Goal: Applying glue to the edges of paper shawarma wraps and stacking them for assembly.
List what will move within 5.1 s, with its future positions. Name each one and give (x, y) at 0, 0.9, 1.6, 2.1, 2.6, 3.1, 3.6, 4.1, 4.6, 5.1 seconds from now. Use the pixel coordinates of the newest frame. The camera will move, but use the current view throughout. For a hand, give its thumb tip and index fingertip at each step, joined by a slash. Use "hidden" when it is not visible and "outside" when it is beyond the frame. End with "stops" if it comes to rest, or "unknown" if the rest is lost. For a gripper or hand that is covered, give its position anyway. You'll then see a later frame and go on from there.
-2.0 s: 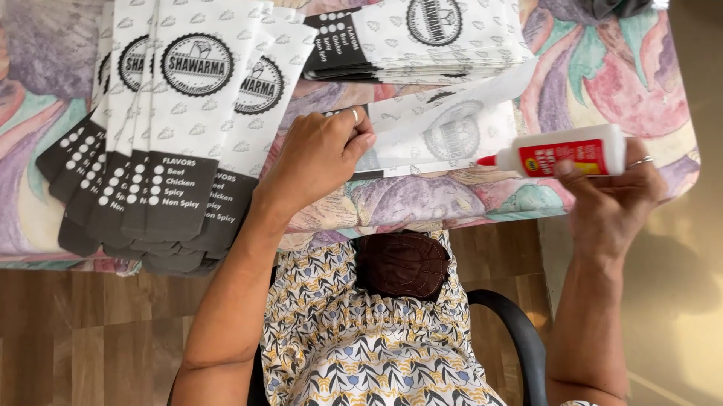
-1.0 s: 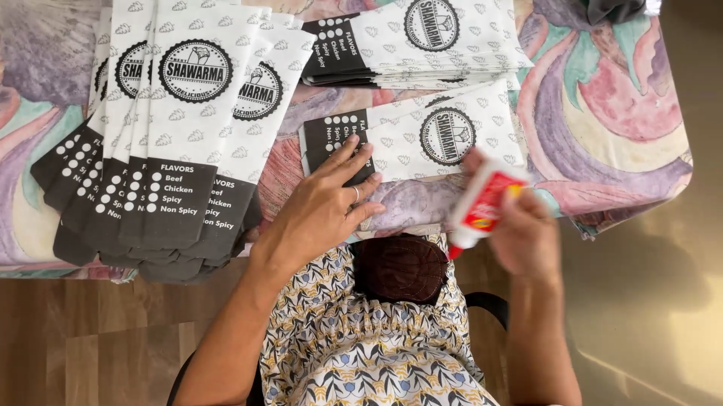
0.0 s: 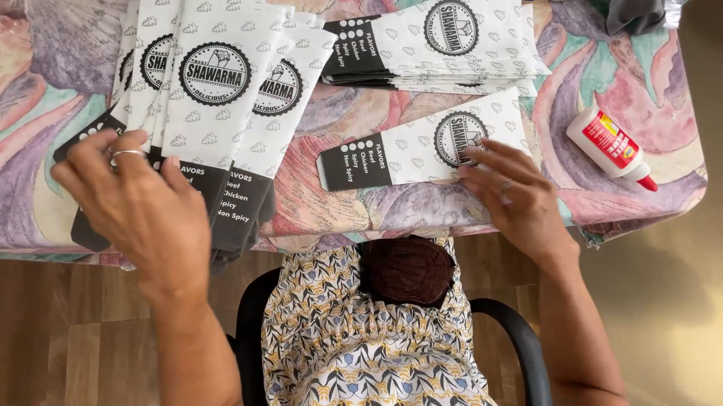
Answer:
white glue bottle with red label: (609, 144) (604, 167) (577, 161) (413, 173) (435, 219) (615, 155) (600, 136) (600, 136) (672, 141) (564, 161)
printed paper shawarma wrapper: (423, 147) (430, 148) (430, 147) (434, 139) (428, 148) (424, 164) (234, 117) (216, 123) stops
printed paper shawarma wrapper: (423, 36) (423, 36) (423, 36) (423, 36) (423, 36) (423, 36) (425, 37) (423, 139) (430, 142) (426, 144)
left hand: (172, 154)/(151, 136) (383, 156)/(383, 153) (384, 147)/(381, 145) (379, 135)/(380, 147) (390, 205)/(392, 188) (380, 232)/(386, 206) (180, 166)/(147, 148) (355, 181)/(369, 159) (381, 187)/(390, 164) (382, 157)/(379, 151)
right hand: (473, 182)/(469, 165) (600, 174)/(631, 175) (570, 169)/(601, 201) (418, 182)/(439, 151) (451, 212)/(444, 195) (619, 141)/(618, 151) (465, 79)/(456, 48) (494, 158)/(490, 146) (621, 156)/(658, 155) (561, 174)/(609, 200)

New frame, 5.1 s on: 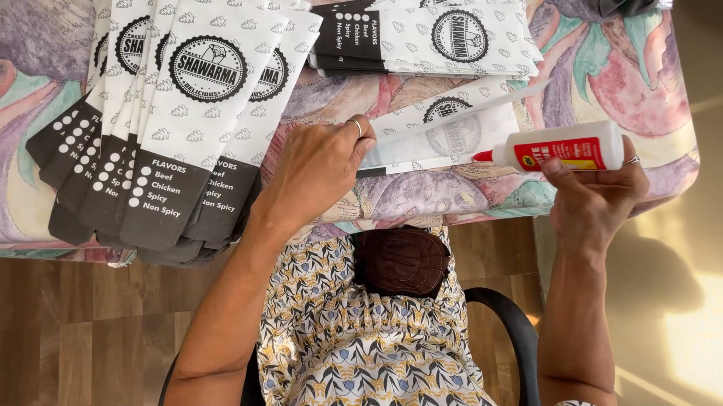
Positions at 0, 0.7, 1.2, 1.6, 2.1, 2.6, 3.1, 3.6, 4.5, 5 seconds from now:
white glue bottle with red label: (556, 151) (498, 155) (420, 164) (513, 193) (585, 126) stops
printed paper shawarma wrapper: (416, 135) (416, 134) (414, 134) (416, 140) (417, 151) (412, 165) (412, 165) (413, 166) (405, 168) (411, 175)
left hand: (370, 149)/(367, 144) (369, 137)/(365, 135) (364, 153)/(368, 159) (372, 205)/(374, 185) (377, 213)/(377, 188) (366, 201)/(364, 195) (364, 202)/(367, 199) (363, 205)/(365, 204) (365, 221)/(375, 209) (358, 221)/(359, 205)
right hand: (553, 165)/(601, 191) (491, 166)/(522, 157) (414, 177)/(429, 139) (521, 197)/(513, 177) (585, 122)/(604, 98) (493, 196)/(488, 190) (492, 192)/(489, 195) (493, 193)/(486, 196) (473, 190)/(473, 196) (452, 201)/(469, 123)

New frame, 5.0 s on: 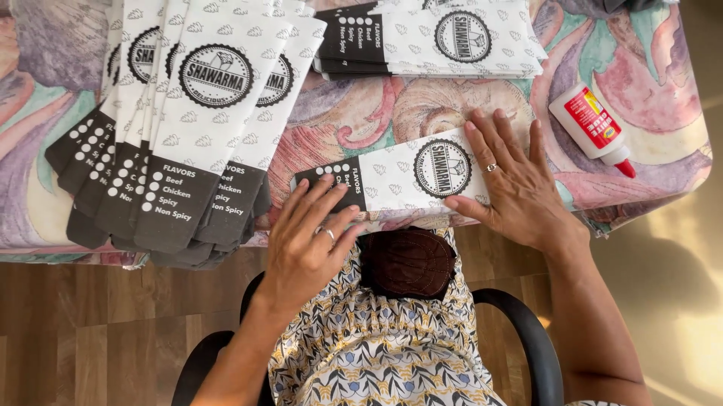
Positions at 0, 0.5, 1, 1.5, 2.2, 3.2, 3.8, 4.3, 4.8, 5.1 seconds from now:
white glue bottle with red label: (591, 126) (591, 126) (591, 126) (591, 126) (678, 141) (571, 170) (382, 167) (589, 125) (596, 133) (596, 133)
printed paper shawarma wrapper: (409, 175) (408, 173) (416, 174) (189, 102) (194, 113) stops
printed paper shawarma wrapper: (427, 38) (427, 38) (427, 38) (424, 142) (426, 147) (426, 148) (432, 133) (422, 146) stops
left hand: (358, 221)/(357, 206) (370, 196)/(334, 149) (397, 220)/(393, 168) (150, 130)/(129, 112) (389, 188)/(390, 165) (387, 143)/(376, 134) (388, 131)/(370, 137) (377, 189)/(383, 176) (374, 189)/(378, 177) (375, 189)/(376, 176)
right hand: (450, 200)/(466, 122) (448, 201)/(471, 120) (457, 85)/(463, 54) (467, 163)/(451, 159) (637, 158)/(680, 164) (551, 181)/(598, 174) (376, 180)/(394, 156) (609, 112)/(629, 108) (492, 177)/(492, 173) (492, 171)/(497, 175)

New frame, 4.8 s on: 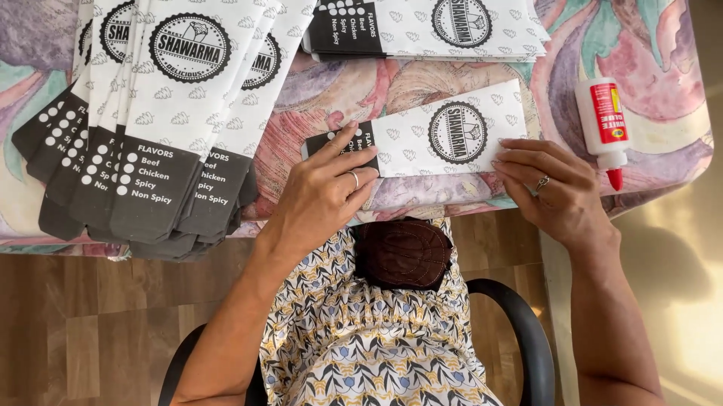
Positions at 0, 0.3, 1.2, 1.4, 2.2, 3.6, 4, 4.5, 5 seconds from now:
white glue bottle with red label: (606, 124) (606, 124) (606, 124) (606, 124) (606, 124) (564, 152) (604, 150) (411, 161) (595, 114)
printed paper shawarma wrapper: (420, 138) (418, 136) (422, 145) (423, 144) (395, 148) (182, 102) stops
printed paper shawarma wrapper: (424, 24) (424, 24) (424, 24) (424, 24) (426, 27) (421, 136) (421, 130) (424, 120) (414, 137)
left hand: (371, 183)/(375, 171) (372, 183)/(373, 170) (419, 166)/(403, 130) (403, 172)/(358, 112) (331, 173)/(335, 156) (369, 144)/(364, 136) (371, 134)/(362, 129) (360, 113)/(353, 131) (370, 187)/(375, 166)
right hand: (494, 171)/(495, 167) (495, 165)/(499, 169) (459, 177)/(463, 91) (468, 180)/(484, 89) (475, 56)/(470, 42) (555, 168)/(612, 183) (585, 160)/(615, 168) (412, 173)/(442, 135) (611, 109)/(614, 106)

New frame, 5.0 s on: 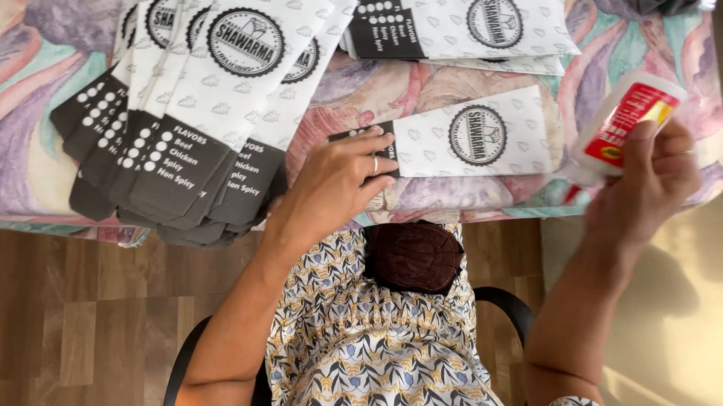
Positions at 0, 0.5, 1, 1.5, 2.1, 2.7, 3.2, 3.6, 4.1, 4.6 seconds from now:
white glue bottle with red label: (624, 129) (641, 137) (641, 137) (641, 137) (641, 137) (641, 137) (641, 137) (668, 149) (686, 157) (624, 155)
printed paper shawarma wrapper: (441, 140) (440, 140) (439, 140) (440, 140) (442, 145) (438, 154) (210, 65) (194, 81) stops
printed paper shawarma wrapper: (458, 26) (458, 26) (458, 26) (458, 26) (458, 26) (458, 26) (459, 51) (440, 134) (440, 131) (441, 137)
left hand: (392, 187)/(398, 166) (386, 185)/(393, 169) (387, 182)/(391, 173) (375, 192)/(381, 173) (398, 176)/(364, 116) (421, 226)/(399, 161) (170, 101)/(127, 84) (364, 167)/(378, 151) (385, 165)/(384, 155) (383, 142)/(375, 138)
right hand: (634, 126)/(637, 123) (519, 177)/(517, 170) (515, 169)/(518, 172) (489, 170)/(496, 94) (500, 182)/(532, 91) (521, 113)/(561, 72) (496, 72)/(477, 67) (572, 136)/(572, 127) (672, 162)/(702, 139) (603, 163)/(645, 156)

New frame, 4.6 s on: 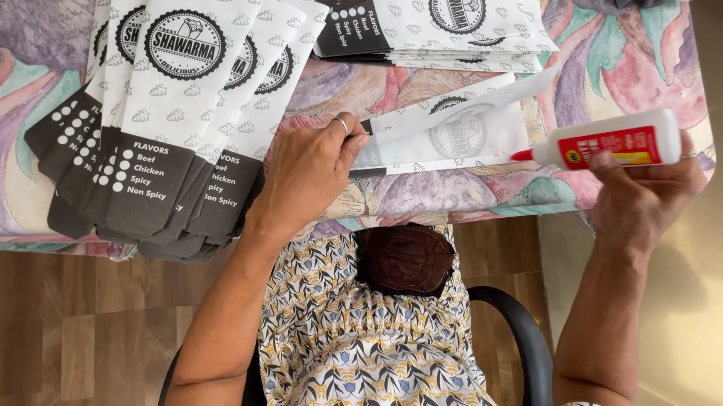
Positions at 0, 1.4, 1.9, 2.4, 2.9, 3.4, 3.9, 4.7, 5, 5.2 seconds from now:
white glue bottle with red label: (604, 144) (594, 119) stops
printed paper shawarma wrapper: (423, 135) (416, 132) (414, 126) (414, 125) (414, 126) (423, 134) (423, 132) (420, 134) (418, 175) (381, 151)
left hand: (366, 142)/(358, 139) (362, 178)/(369, 164) (359, 173)/(364, 162) (363, 172)/(365, 163) (362, 180)/(362, 163) (426, 151)/(394, 105) (375, 169)/(334, 124) (420, 202)/(379, 126) (401, 220)/(386, 180) (318, 182)/(308, 155)
right hand: (587, 154)/(628, 144) (610, 97)/(629, 93) (487, 158)/(484, 148) (487, 153)/(488, 151) (481, 155)/(474, 78) (485, 162)/(483, 75) (408, 197)/(408, 103) (505, 210)/(537, 141) (540, 95)/(534, 87) (491, 45)/(487, 15)

